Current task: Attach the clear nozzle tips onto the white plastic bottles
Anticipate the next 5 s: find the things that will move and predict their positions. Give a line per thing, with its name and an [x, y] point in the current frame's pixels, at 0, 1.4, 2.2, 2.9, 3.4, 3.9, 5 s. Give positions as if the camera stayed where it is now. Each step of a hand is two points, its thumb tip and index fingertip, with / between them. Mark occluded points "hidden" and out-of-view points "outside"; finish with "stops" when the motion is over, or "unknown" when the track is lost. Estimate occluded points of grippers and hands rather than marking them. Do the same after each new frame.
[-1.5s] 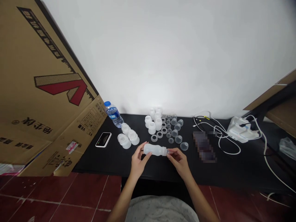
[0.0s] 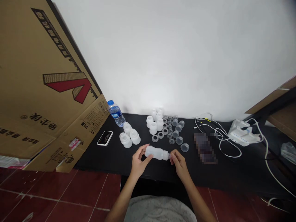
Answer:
clear nozzle tip with collar: [166, 155] [167, 155] [163, 149] [163, 151] [163, 151] [164, 154] [148, 152]
clear dome cap: hidden hidden [176, 151] [169, 152] [168, 153] [168, 154] [147, 152]
right hand: [172, 153]/[171, 161] [168, 156]/[167, 152] [174, 150]/[177, 147] [171, 153]/[170, 151] [170, 155]/[170, 152] [169, 157]/[169, 155] [165, 163]/[156, 159]

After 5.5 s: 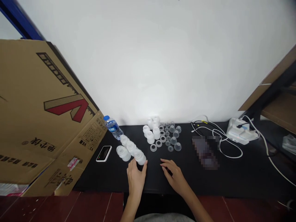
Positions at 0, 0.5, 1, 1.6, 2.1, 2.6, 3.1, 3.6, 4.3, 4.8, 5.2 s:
translucent screw collar: [153, 147] [153, 147] [153, 147] [163, 139] [166, 138] [165, 138] [169, 140] [171, 140] [172, 141] [174, 143] [178, 140]
clear nozzle tip: [170, 148] [170, 148] [170, 144] [170, 138] [175, 136] [168, 140] [169, 141] [170, 140] [172, 140] [173, 140] [178, 137]
left hand: [145, 160]/[140, 157] [142, 172]/[138, 172] [157, 157]/[157, 147] [164, 142]/[165, 140] [166, 137]/[167, 141] [162, 135]/[162, 136] [169, 141]/[164, 135] [169, 144]/[169, 138] [170, 147]/[172, 139] [170, 148]/[173, 141] [158, 140]/[158, 134]
right hand: [164, 168]/[159, 167] [169, 159]/[168, 150] [167, 146]/[163, 142] [168, 141]/[169, 133] [176, 136]/[174, 133] [169, 140]/[167, 140] [170, 140]/[168, 136] [172, 139]/[173, 139] [172, 139]/[174, 140] [171, 138]/[175, 141] [176, 137]/[174, 133]

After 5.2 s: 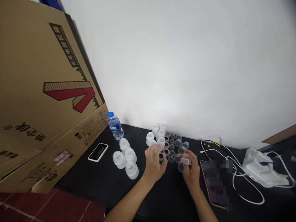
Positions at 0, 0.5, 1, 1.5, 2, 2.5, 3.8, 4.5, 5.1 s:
white plastic bottle: [153, 146] [155, 149] [166, 157] [168, 158] [169, 159] [174, 174] [167, 168] [170, 167] [171, 168]
translucent screw collar: [185, 161] [187, 160] [185, 156] [179, 152] [177, 153] [177, 158] [180, 160] [180, 157] [181, 160]
clear nozzle tip: [185, 157] [187, 157] [185, 154] [181, 152] [179, 151] [178, 156] [182, 158] [182, 154] [183, 157]
left hand: [162, 155]/[164, 148] [157, 148]/[153, 142] [170, 160]/[167, 149] [172, 162]/[169, 152] [173, 161]/[170, 155] [179, 166]/[180, 163] [169, 156]/[176, 168] [172, 158]/[173, 160] [172, 159]/[173, 161]
right hand: [184, 158]/[183, 151] [185, 159]/[182, 155] [190, 160]/[183, 148] [182, 156]/[183, 150] [181, 156]/[177, 151] [179, 159]/[176, 155] [184, 158]/[178, 153] [185, 155]/[182, 155] [186, 156]/[182, 155]

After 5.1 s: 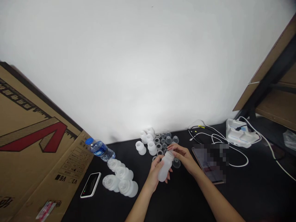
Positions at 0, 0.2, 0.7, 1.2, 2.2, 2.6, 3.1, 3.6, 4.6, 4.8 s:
white plastic bottle: [165, 168] [165, 168] [166, 168] [163, 166] [163, 163] [164, 162] [164, 162] [162, 162] [164, 161] [163, 160]
left hand: [163, 159]/[166, 160] [164, 159]/[166, 160] [164, 160]/[167, 160] [161, 157]/[166, 159] [166, 161]/[168, 156] [169, 164]/[166, 155] [165, 161]/[168, 156] [167, 162]/[164, 154] [170, 165]/[164, 155] [168, 163]/[161, 153]
right hand: [172, 151]/[170, 151] [173, 151]/[171, 151] [172, 152]/[174, 154] [171, 153]/[170, 152] [169, 157]/[170, 147] [168, 157]/[170, 148] [168, 158]/[169, 152] [167, 157]/[167, 149] [166, 158]/[166, 152] [168, 155]/[168, 151]

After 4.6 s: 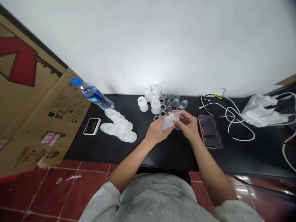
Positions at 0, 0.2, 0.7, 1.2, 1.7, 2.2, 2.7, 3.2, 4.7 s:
white plastic bottle: [168, 122] [166, 121] [157, 113] [153, 110] [155, 112] [164, 118] [162, 119] hidden [167, 122]
translucent screw collar: [175, 117] [175, 115] [167, 107] [162, 104] [164, 107] [176, 115] [173, 115] hidden [176, 115]
clear nozzle tip: [178, 115] [178, 113] [171, 104] [165, 101] [168, 104] [180, 113] [177, 113] hidden [180, 112]
clear dome cap: [178, 126] [178, 126] [178, 126] [169, 127] [183, 112] [185, 111] [182, 113] [182, 114] [182, 111]
left hand: [174, 127]/[169, 116] [172, 125]/[167, 114] [158, 112]/[157, 113] [153, 109]/[153, 111] [155, 111]/[154, 112] [168, 120]/[162, 117] [168, 121]/[161, 117] unknown
right hand: [173, 120]/[173, 114] [176, 117]/[177, 113] [177, 113]/[177, 122] [162, 133]/[163, 127] [183, 111]/[178, 112] [186, 109]/[180, 112] [182, 112]/[176, 113] [181, 113]/[178, 116] [184, 111]/[178, 116]

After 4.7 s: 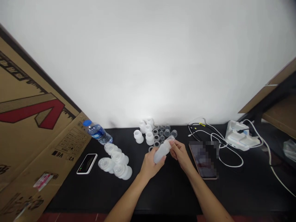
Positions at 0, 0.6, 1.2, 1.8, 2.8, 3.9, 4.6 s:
white plastic bottle: [161, 152] [162, 151] [146, 157] [140, 153] [135, 152] stops
translucent screw collar: [168, 144] [166, 144] [146, 153] hidden [133, 148] stops
clear nozzle tip: [170, 141] [167, 142] [146, 151] hidden [132, 146] stops
clear dome cap: [171, 141] [167, 142] [146, 150] hidden [132, 146] stops
translucent screw collar: [151, 149] [151, 149] [151, 149] [151, 149] [157, 141] [161, 147] [161, 148]
clear nozzle tip: [163, 150] [163, 150] [163, 150] [163, 150] [169, 143] [166, 148] [164, 148]
left hand: [164, 157]/[162, 152] [164, 155]/[161, 147] [150, 157]/[144, 147] [139, 153]/[138, 145] [158, 145]/[159, 146] [157, 144]/[159, 148] [159, 146]/[160, 149]
right hand: [171, 140]/[168, 145] [161, 153]/[163, 149] [170, 142]/[169, 146] [157, 161]/[152, 153] [169, 141]/[169, 144] [168, 144]/[168, 146] [164, 146]/[166, 148]

